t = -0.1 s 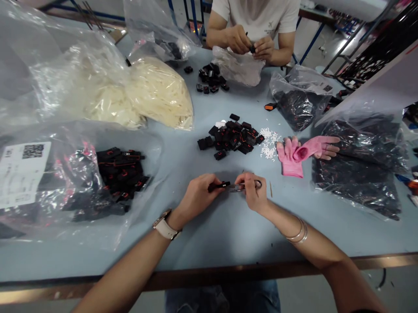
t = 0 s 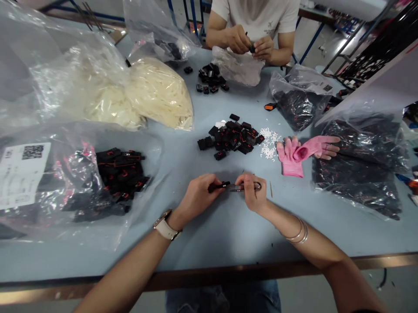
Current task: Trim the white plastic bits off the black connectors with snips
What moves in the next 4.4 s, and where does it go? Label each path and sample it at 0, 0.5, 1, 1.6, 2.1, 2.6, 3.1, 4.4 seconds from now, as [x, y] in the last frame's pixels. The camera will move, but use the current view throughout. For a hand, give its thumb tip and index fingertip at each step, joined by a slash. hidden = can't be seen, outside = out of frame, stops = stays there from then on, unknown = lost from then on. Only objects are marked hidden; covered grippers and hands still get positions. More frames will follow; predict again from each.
small metal snips: [244, 188] [242, 189] [240, 187] [241, 190] [237, 188] [240, 189] [246, 182] [253, 171]
left hand: [221, 186]/[218, 188] [221, 186]/[217, 188] [222, 186]/[218, 188] [222, 186]/[218, 188] [222, 185]/[218, 189] [221, 185]/[218, 187] [221, 185]/[218, 186] [208, 175]/[209, 170]
right hand: [246, 176]/[234, 188] [242, 180]/[232, 189] [239, 176]/[231, 187] [242, 180]/[232, 189] [236, 179]/[228, 189] [239, 179]/[230, 188] [248, 170]/[236, 181] [246, 163]/[240, 168]

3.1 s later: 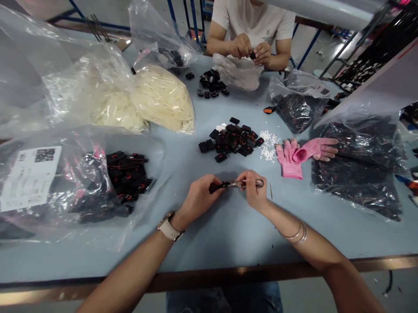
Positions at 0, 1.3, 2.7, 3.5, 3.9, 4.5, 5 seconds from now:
small metal snips: [246, 183] [253, 173] [268, 155] [265, 154] [252, 164] [244, 168] [243, 169]
black connector: [221, 157] [221, 157] [218, 181] stops
left hand: [222, 187]/[219, 187] [209, 177]/[210, 172] [217, 183]/[219, 181] stops
right hand: [248, 172]/[237, 183] [246, 165]/[240, 170] [267, 157]/[268, 159] [262, 157]/[262, 161] [248, 167]/[246, 169] [238, 174]/[236, 174] [237, 174]/[233, 173]

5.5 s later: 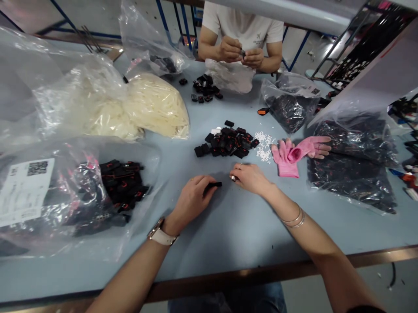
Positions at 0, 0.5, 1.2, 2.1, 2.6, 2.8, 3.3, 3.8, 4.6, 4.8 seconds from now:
small metal snips: [234, 178] [237, 171] [227, 178] [224, 182] [223, 183] [222, 183] [223, 186] [225, 189] [230, 184] [228, 188]
left hand: [214, 186]/[216, 184] [214, 186]/[217, 183] [214, 186]/[214, 177] [215, 186]/[214, 176] [215, 186]/[214, 175] [215, 186]/[214, 176] [214, 186]/[214, 176] [214, 186]/[214, 176] [214, 187]/[214, 186] [214, 187]/[215, 186]
right hand: [235, 178]/[231, 178] [230, 174]/[228, 177] [222, 179]/[218, 181] [222, 182]/[217, 181] [223, 181]/[218, 181] [222, 181]/[218, 181] [222, 184]/[217, 185] [227, 186]/[218, 188] [221, 184]/[218, 184] [225, 187]/[218, 185]

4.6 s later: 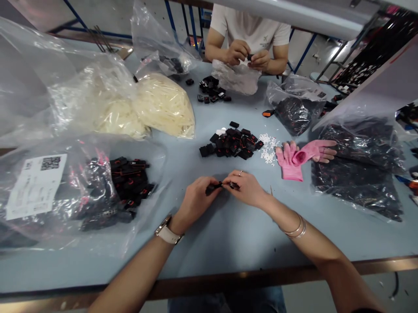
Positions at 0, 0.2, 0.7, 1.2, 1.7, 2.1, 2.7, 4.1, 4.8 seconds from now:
small metal snips: [233, 185] [231, 188] [226, 195] [229, 194] [250, 176] [239, 186] [236, 187] stops
right hand: [225, 185]/[221, 185] [228, 187]/[221, 186] [225, 189]/[223, 189] [225, 189]/[221, 189] [243, 166]/[230, 169] [239, 174]/[229, 186] [233, 178]/[226, 187] stops

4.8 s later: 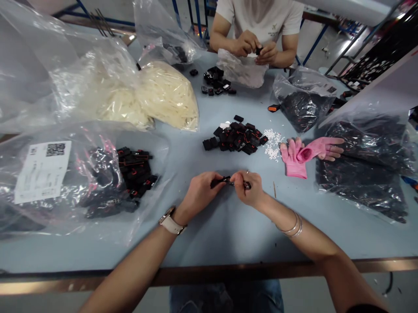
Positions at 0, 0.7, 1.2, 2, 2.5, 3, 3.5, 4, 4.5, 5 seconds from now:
small metal snips: [240, 184] [238, 186] [241, 183] [239, 182] [239, 184] [238, 181] [246, 171] [245, 171] [273, 150] [252, 159]
left hand: [222, 182]/[222, 182] [222, 181]/[223, 182] [222, 181]/[223, 181] [222, 182]/[223, 181] [221, 182]/[222, 181] [222, 181]/[223, 181] [222, 183]/[225, 178] [171, 153]/[177, 152] [224, 183]/[226, 172] [224, 183]/[225, 172]
right hand: [236, 176]/[231, 184] [231, 179]/[229, 186] [235, 175]/[230, 183] [235, 173]/[230, 181] [234, 175]/[230, 182] [234, 172]/[230, 181] [256, 154]/[245, 169] [250, 155]/[242, 171] [267, 142]/[258, 150] [249, 161]/[245, 159]

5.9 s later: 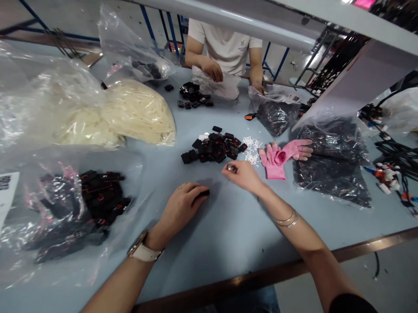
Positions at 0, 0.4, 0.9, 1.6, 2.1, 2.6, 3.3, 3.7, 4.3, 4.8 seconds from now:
small metal snips: [233, 169] [262, 158] [259, 160] [220, 186] [217, 191] [214, 194] [218, 197] [221, 185] [220, 189] [219, 191]
left hand: [205, 194]/[209, 191] [205, 194]/[209, 190] [203, 194]/[205, 186] [204, 196]/[205, 195] [203, 197]/[204, 197] stops
right hand: [224, 171]/[226, 175] [262, 163]/[260, 158] [259, 162]/[259, 159] [214, 189]/[210, 191] [214, 192]/[210, 193] [213, 194]/[210, 195] [215, 197]/[209, 199] [212, 193]/[210, 192] [213, 192]/[210, 194] [216, 192]/[208, 193]

